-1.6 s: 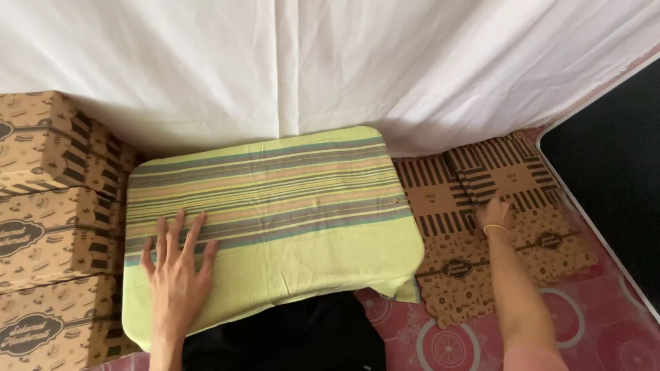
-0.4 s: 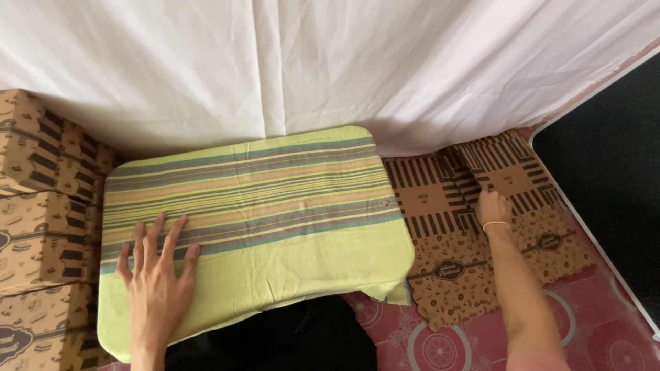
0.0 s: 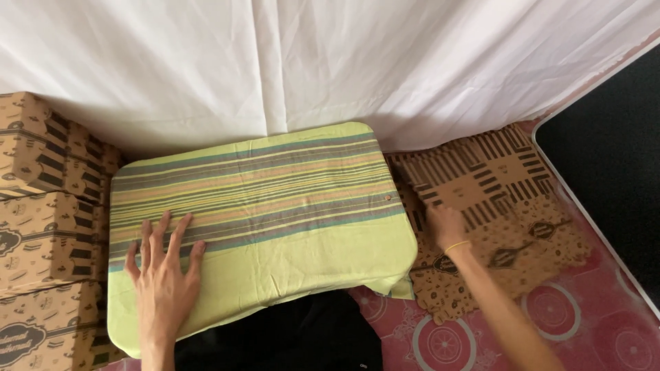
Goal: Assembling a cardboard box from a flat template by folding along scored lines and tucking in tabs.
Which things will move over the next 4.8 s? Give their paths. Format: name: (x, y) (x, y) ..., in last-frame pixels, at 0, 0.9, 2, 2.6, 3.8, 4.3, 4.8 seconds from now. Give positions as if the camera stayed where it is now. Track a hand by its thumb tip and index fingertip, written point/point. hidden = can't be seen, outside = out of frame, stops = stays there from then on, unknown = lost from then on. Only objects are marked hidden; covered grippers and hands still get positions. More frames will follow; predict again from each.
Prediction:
brown printed cardboard box template: (476, 218) (450, 224) (452, 221) (489, 188) (283, 255) (280, 257) (285, 253)
left hand: (204, 244)/(188, 217) (205, 243)/(190, 216) (208, 244)/(191, 216) (206, 244)/(189, 217) (196, 258)/(195, 206) (251, 236)/(262, 209) (195, 217)/(175, 187)
right hand: (438, 214)/(437, 204) (395, 212)/(397, 209) (426, 209)/(423, 186) (515, 177)/(509, 171) (346, 198)/(341, 189) (300, 224)/(296, 206) (350, 188)/(355, 155)

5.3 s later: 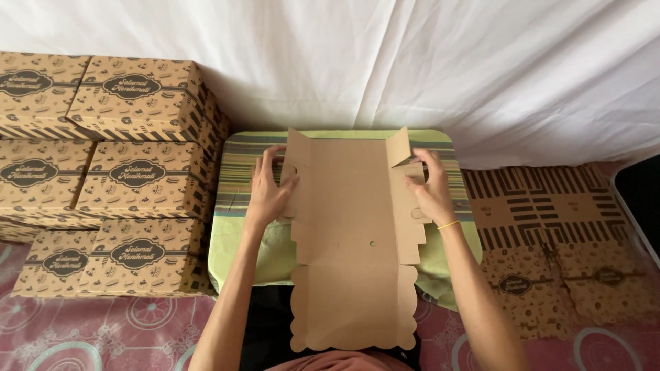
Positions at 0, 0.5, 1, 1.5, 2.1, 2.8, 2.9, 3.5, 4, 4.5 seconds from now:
left hand: (296, 177)/(285, 147) (299, 173)/(315, 156) (309, 141)/(310, 124) (317, 155)/(315, 160) (320, 174)/(324, 155) (352, 166)/(357, 148) (379, 175)/(382, 162) (392, 166)/(401, 164) stops
right hand: (405, 180)/(409, 152) (395, 185)/(389, 164) (395, 184)/(386, 168) (404, 171)/(396, 165) (391, 181)/(392, 146) (384, 183)/(389, 150) (381, 185)/(390, 152) (403, 167)/(417, 142) (404, 167)/(415, 147) (408, 165)/(405, 159)

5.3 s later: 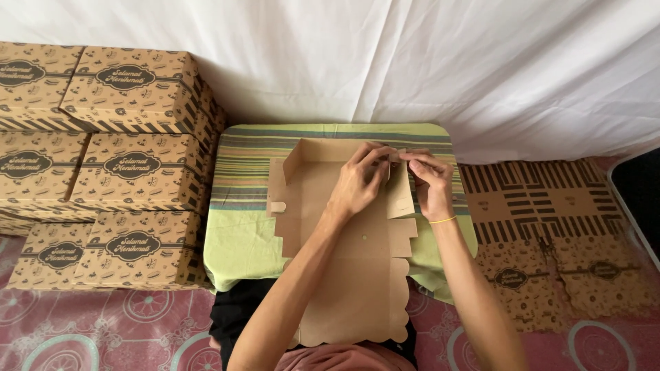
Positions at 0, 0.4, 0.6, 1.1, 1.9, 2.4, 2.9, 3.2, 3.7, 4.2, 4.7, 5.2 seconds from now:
left hand: (385, 164)/(396, 152) (390, 172)/(401, 152) (389, 171)/(397, 147) (392, 174)/(394, 145) (395, 169)/(396, 154) (392, 166)/(394, 158) (393, 164)/(394, 155) (389, 167)/(389, 163) (388, 170)/(383, 170) (376, 173)/(376, 170) (284, 163)/(271, 149) (302, 180)/(287, 158)
right hand: (410, 164)/(403, 157) (411, 165)/(405, 157) (408, 166)/(402, 158) (407, 166)/(403, 157) (398, 163)/(398, 153) (395, 166)/(397, 156) (399, 164)/(396, 154) (388, 170)/(387, 154) (390, 171)/(386, 158) (389, 168)/(388, 170) (402, 161)/(397, 144) (301, 177)/(294, 163)

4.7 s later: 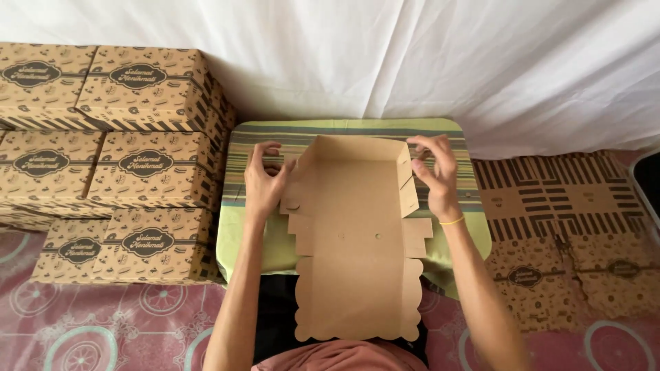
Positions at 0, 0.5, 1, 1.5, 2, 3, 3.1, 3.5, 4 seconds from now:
left hand: (292, 161)/(279, 147) (310, 178)/(295, 156) (302, 153)/(304, 144) (312, 156)/(310, 152) (310, 156)/(309, 151) (310, 154)/(303, 147) (311, 156)/(306, 151) (314, 158)/(311, 153) (308, 161)/(309, 150)
right hand: (411, 159)/(406, 142) (310, 175)/(302, 161) (318, 177)/(314, 146) (322, 172)/(309, 151) (319, 174)/(309, 151) (313, 173)/(312, 148) (313, 173)/(312, 149) (312, 174)/(310, 150) (313, 174)/(313, 157)

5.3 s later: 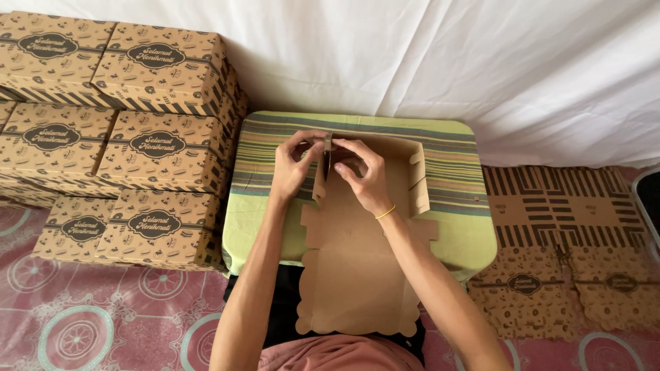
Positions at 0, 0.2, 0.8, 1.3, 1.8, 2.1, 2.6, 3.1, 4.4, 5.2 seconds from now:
brown printed cardboard box template: (363, 226) (362, 225) (362, 225) (362, 225) (362, 225) (363, 225) (362, 227) (364, 228) (376, 189) (369, 201)
left hand: (323, 146)/(326, 137) (317, 142)/(323, 135) (323, 145)/(327, 134) (324, 146)/(326, 137) (333, 152)/(335, 141) (332, 154)/(338, 146) (332, 151)/(336, 132) (327, 149)/(326, 137) (371, 277)/(366, 276) (314, 204)/(309, 160)
right hand: (334, 164)/(333, 142) (332, 165)/(332, 143) (331, 163)/(333, 150) (328, 169)/(330, 151) (332, 158)/(331, 147) (333, 158)/(330, 149) (345, 164)/(335, 166) (419, 263)/(435, 237) (328, 139)/(304, 131) (404, 229)/(418, 186)

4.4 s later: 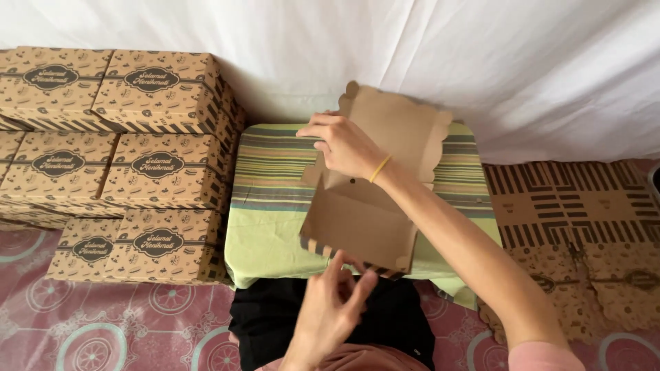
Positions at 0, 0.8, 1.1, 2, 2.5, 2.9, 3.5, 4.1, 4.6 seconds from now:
brown printed cardboard box template: (373, 191) (368, 203) (365, 202) (353, 168) (355, 168) (351, 167) (348, 180) (346, 172) (348, 168)
left hand: (372, 279)/(367, 278) (313, 209)/(306, 165) (308, 215)/(308, 174) (305, 159)/(312, 157) (306, 159)/(320, 142) (303, 165)/(321, 127) (299, 172)/(318, 151) (382, 179)/(395, 168) (373, 179)/(393, 169)
right hand: (324, 143)/(300, 137) (405, 229)/(417, 185) (414, 224)/(422, 189) (399, 163)/(383, 160) (399, 174)/(399, 159) (393, 171)/(398, 151) (394, 176)/(393, 152) (396, 175)/(396, 150) (406, 171)/(406, 151)

